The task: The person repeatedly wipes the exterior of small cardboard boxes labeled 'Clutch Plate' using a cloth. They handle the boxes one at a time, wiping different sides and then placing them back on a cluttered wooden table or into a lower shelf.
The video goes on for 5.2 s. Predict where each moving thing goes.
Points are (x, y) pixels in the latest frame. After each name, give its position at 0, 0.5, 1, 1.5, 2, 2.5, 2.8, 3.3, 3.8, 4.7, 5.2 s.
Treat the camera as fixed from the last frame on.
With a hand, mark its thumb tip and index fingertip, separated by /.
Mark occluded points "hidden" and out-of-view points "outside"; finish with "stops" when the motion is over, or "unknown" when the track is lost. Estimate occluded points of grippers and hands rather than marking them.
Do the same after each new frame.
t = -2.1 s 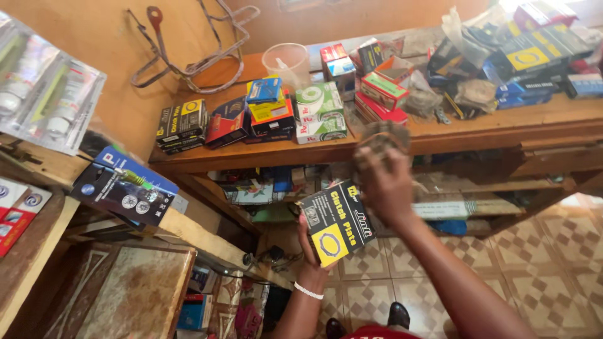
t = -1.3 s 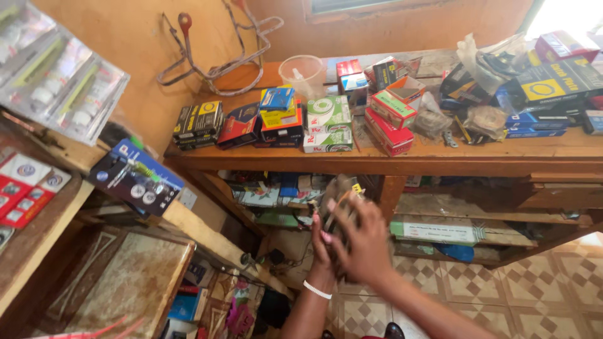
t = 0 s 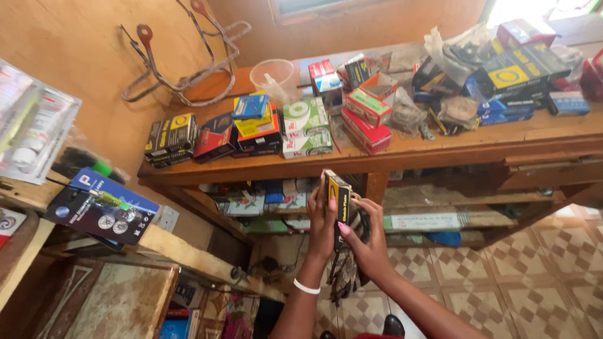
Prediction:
black and yellow Clutch Plate box: (337, 205) (325, 212) (330, 229) (327, 235) (317, 224) (315, 215) (310, 232) (337, 257) (309, 242) (307, 224) (342, 223)
brown plaid cloth: (347, 264) (337, 242) (325, 242) (362, 200) (352, 251) (336, 231) (343, 244) (350, 219) (381, 233) (362, 260) (364, 297)
left hand: (332, 202)/(324, 176) (314, 209)/(343, 208) (333, 222)/(348, 218) (322, 207)/(340, 220) (303, 200)/(329, 203) (291, 214)/(325, 200) (303, 241)/(318, 202) (344, 277)/(345, 213) (292, 248)/(300, 197) (291, 232)/(283, 186) (369, 254)/(334, 190)
right hand: (341, 229)/(356, 203) (349, 265)/(332, 247) (341, 262)/(317, 248) (364, 225)/(341, 204) (348, 238)/(352, 214) (342, 258)/(330, 225) (353, 257)/(336, 231) (353, 235)/(343, 215) (366, 222)/(369, 204) (357, 231)/(364, 218) (346, 272)/(342, 254)

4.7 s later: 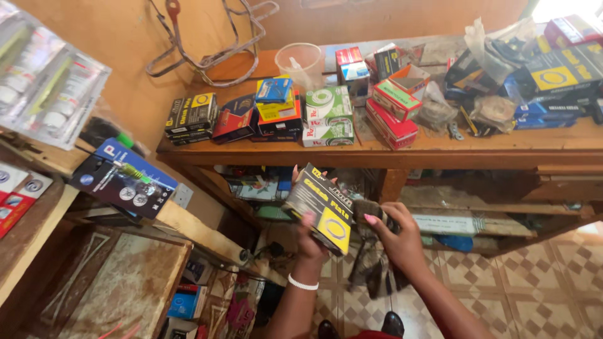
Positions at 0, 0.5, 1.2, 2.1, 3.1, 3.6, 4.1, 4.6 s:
black and yellow Clutch Plate box: (322, 209) (355, 211) (347, 211) (323, 236) (288, 233) (291, 223) (349, 216) outside
brown plaid cloth: (375, 250) (377, 284) (386, 280) (338, 199) (354, 134) (346, 110) stops
left hand: (307, 216)/(300, 170) (382, 244)/(351, 177) (293, 216)/(315, 172) (293, 210)/(323, 196) (242, 213)/(278, 189) (239, 213)/(272, 191) (296, 244)/(285, 220) outside
right hand: (370, 221)/(378, 209) (355, 261)/(351, 242) (370, 236)/(362, 226) (327, 209)/(319, 190) (324, 126)/(322, 103) (305, 210)/(312, 207) (364, 212)/(368, 213) outside

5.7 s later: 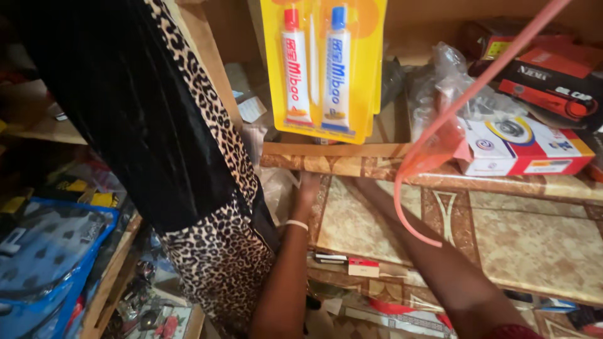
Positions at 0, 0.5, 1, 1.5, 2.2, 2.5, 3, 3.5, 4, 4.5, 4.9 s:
left hand: (326, 162)/(318, 151) (345, 155)/(339, 146) (407, 188)/(391, 176) outside unknown
right hand: (338, 174)/(344, 160) (348, 167)/(349, 160) (465, 228)/(459, 213) outside unknown

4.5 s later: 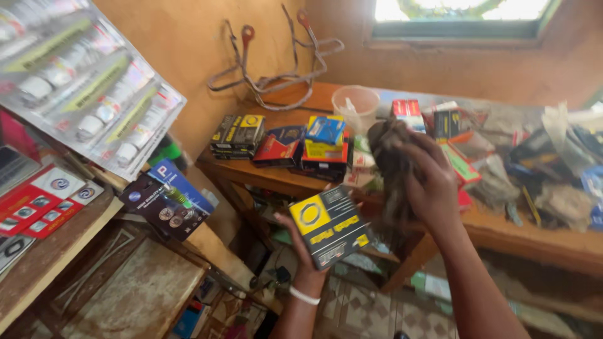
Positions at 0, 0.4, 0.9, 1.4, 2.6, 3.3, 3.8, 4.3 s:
black and yellow Clutch Plate box: (329, 227) (378, 267) (415, 282) (436, 286) (421, 336) outside outside (366, 314)
brown plaid cloth: (396, 174) (414, 245) (469, 284) (411, 294) (467, 314) outside outside (397, 329)
left hand: (277, 214)/(325, 189) (356, 238)/(388, 234) (381, 249)/(431, 245) (399, 264)/(436, 259) (386, 306)/(433, 285) (357, 326)/(402, 314) (355, 323)/(399, 308) (350, 305)/(386, 297)
right hand: (406, 176)/(396, 148) (400, 256)/(403, 229) (484, 278)/(496, 252) (426, 316)/(425, 293) (477, 335)/(486, 306) outside outside/(410, 338) outside/(432, 329)

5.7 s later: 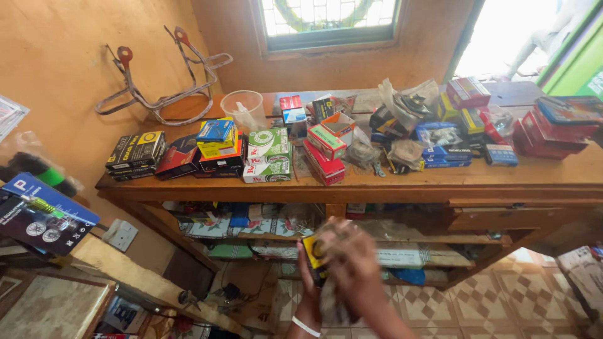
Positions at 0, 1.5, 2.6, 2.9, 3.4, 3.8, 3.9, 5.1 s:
black and yellow Clutch Plate box: (318, 258) (340, 226) (345, 255) (336, 271) (347, 270) (332, 247) (326, 260) (307, 238)
brown plaid cloth: (337, 264) (365, 277) (374, 236) (355, 263) (379, 237) (334, 242) (354, 231) (313, 235)
left hand: (297, 243)/(326, 230) (346, 269)/(340, 193) (347, 291)/(355, 228) (341, 294)/(360, 237) (349, 304)/(364, 243) (310, 247)/(337, 241) (313, 247)/(337, 242) (295, 233)/(321, 228)
right hand: (330, 259)/(330, 240) (355, 244)/(366, 223) (363, 240)/(366, 216) (359, 261)/(358, 239) (373, 242)/(378, 230) (333, 250)/(341, 227) (340, 241)/(349, 218) (318, 234)/(316, 209)

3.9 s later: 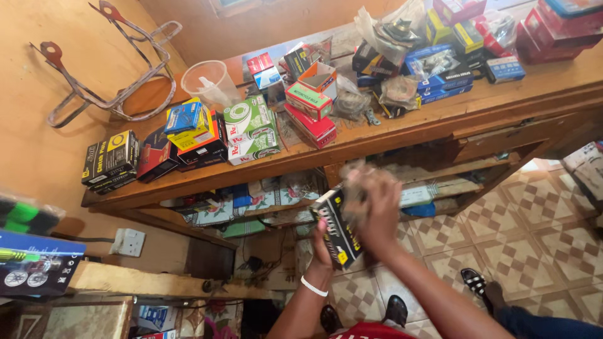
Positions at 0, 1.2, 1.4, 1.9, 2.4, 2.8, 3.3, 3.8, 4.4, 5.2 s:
black and yellow Clutch Plate box: (337, 229) (313, 210) (309, 227) (284, 213) (294, 216) (282, 209) (306, 210) (334, 239) (339, 231) (314, 210)
brown plaid cloth: (360, 198) (318, 212) (323, 215) (325, 215) (335, 216) (364, 231) (349, 262) (399, 251) (401, 255) (343, 224)
left hand: (321, 219)/(344, 208) (299, 209)/(325, 197) (296, 212)/(321, 195) (243, 216)/(281, 184) (257, 212)/(291, 187) (240, 209)/(278, 177) (321, 237)/(269, 185) (251, 208)/(314, 189) (288, 232)/(323, 188) (280, 204)/(302, 182)
right hand: (347, 211)/(352, 185) (322, 209)/(314, 184) (322, 217)/(316, 189) (325, 224)/(326, 197) (326, 239)/(328, 212) (363, 206)/(360, 195) (337, 213)/(324, 218) (366, 216)/(356, 222) (368, 212)/(359, 218) (343, 226)/(347, 209)

